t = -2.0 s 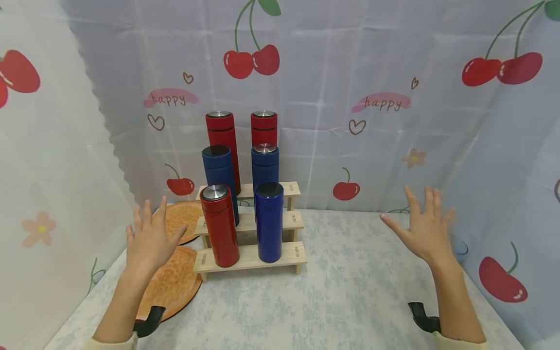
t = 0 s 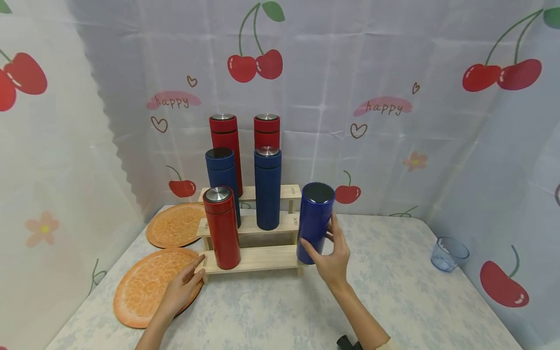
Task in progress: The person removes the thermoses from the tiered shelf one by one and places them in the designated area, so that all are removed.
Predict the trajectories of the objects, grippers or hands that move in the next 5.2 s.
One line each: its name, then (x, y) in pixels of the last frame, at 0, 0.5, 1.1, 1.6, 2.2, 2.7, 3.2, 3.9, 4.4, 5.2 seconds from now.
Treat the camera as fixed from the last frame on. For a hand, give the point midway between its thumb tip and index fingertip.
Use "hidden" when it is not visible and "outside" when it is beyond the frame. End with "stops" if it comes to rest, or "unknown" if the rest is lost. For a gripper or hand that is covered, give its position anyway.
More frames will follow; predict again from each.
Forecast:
glossy blue thermos: (314, 224) (345, 187) (335, 192) (330, 203) stops
glossy red thermos: (223, 228) (223, 228) (223, 228) (223, 228) (223, 228) (223, 228) (223, 228) (223, 229) (238, 228) (340, 182)
right hand: (320, 227) (348, 192) (340, 193) (334, 204) (335, 205) (333, 204) (277, 208) (230, 229) (246, 230) (342, 188)

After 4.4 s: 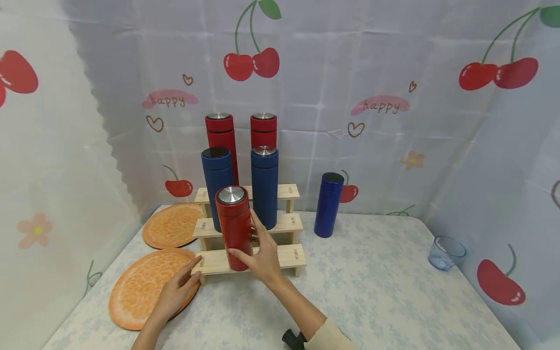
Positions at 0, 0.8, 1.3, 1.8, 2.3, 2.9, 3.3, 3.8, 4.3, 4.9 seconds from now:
glossy red thermos: (235, 228) (337, 181) (366, 180) (357, 200) (356, 206) stops
navy thermos with silver top: (264, 189) (264, 189) (264, 189) (264, 189) (264, 189) (264, 189) (264, 189) (264, 189) (265, 189) (277, 195)
right hand: (243, 230) (339, 187) (367, 185) (361, 202) (360, 207) (361, 204) (331, 189) (277, 184) (269, 190) (281, 197)

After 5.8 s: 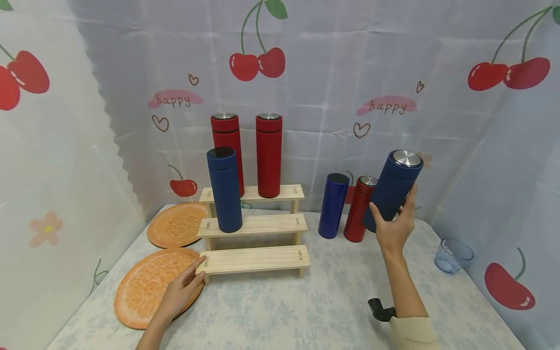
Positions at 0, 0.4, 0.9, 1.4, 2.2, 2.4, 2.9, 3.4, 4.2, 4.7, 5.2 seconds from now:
navy thermos with silver top: (391, 193) (404, 199) (392, 210) stops
navy thermos with black top: (226, 190) (226, 190) (226, 190) (226, 190) (226, 190) (226, 190) (226, 190) (226, 190) (226, 192) (245, 203) (303, 201)
right hand: (393, 195) (407, 200) (398, 210) (396, 211) (391, 207) (374, 196) (292, 182) (240, 177) (231, 191) (250, 205) (308, 205)

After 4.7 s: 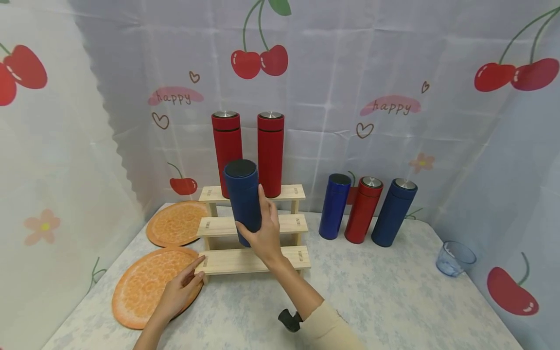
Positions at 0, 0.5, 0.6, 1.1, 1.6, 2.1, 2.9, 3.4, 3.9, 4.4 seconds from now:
navy thermos with black top: (245, 203) (304, 202) (318, 201) (390, 207) (409, 224) (405, 234) stops
right hand: (250, 205) (309, 206) (324, 205) (392, 211) (413, 226) (410, 233) (412, 236) (413, 222) (336, 195) (291, 164)

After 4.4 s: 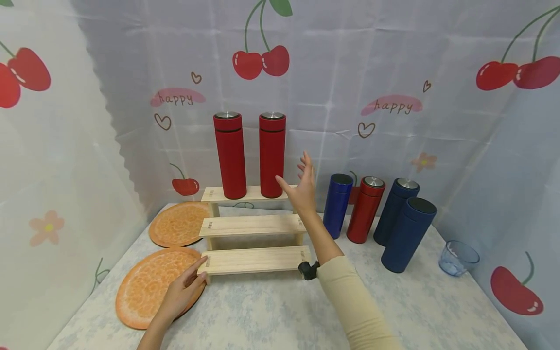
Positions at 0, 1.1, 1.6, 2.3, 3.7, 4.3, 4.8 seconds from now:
matte red thermos: (272, 155) (280, 164) (323, 176) (374, 211) (373, 230) stops
right hand: (293, 164) (284, 166) (326, 182) (379, 215) (381, 229) (342, 212) (290, 203)

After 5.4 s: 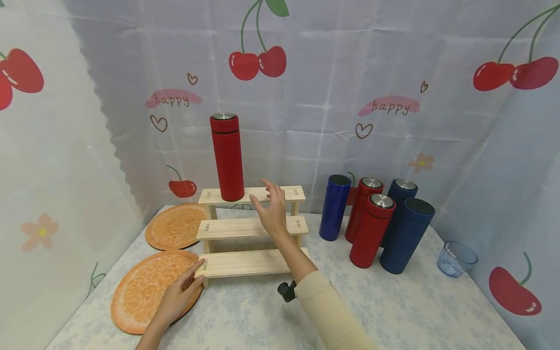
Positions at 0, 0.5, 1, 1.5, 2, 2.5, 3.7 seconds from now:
matte red thermos: (227, 157) (227, 157) (228, 157) (230, 160) (257, 179) (322, 191) (336, 226)
right hand: (258, 187) (246, 153) (235, 159) (236, 163) (263, 188) (324, 203) (341, 231)

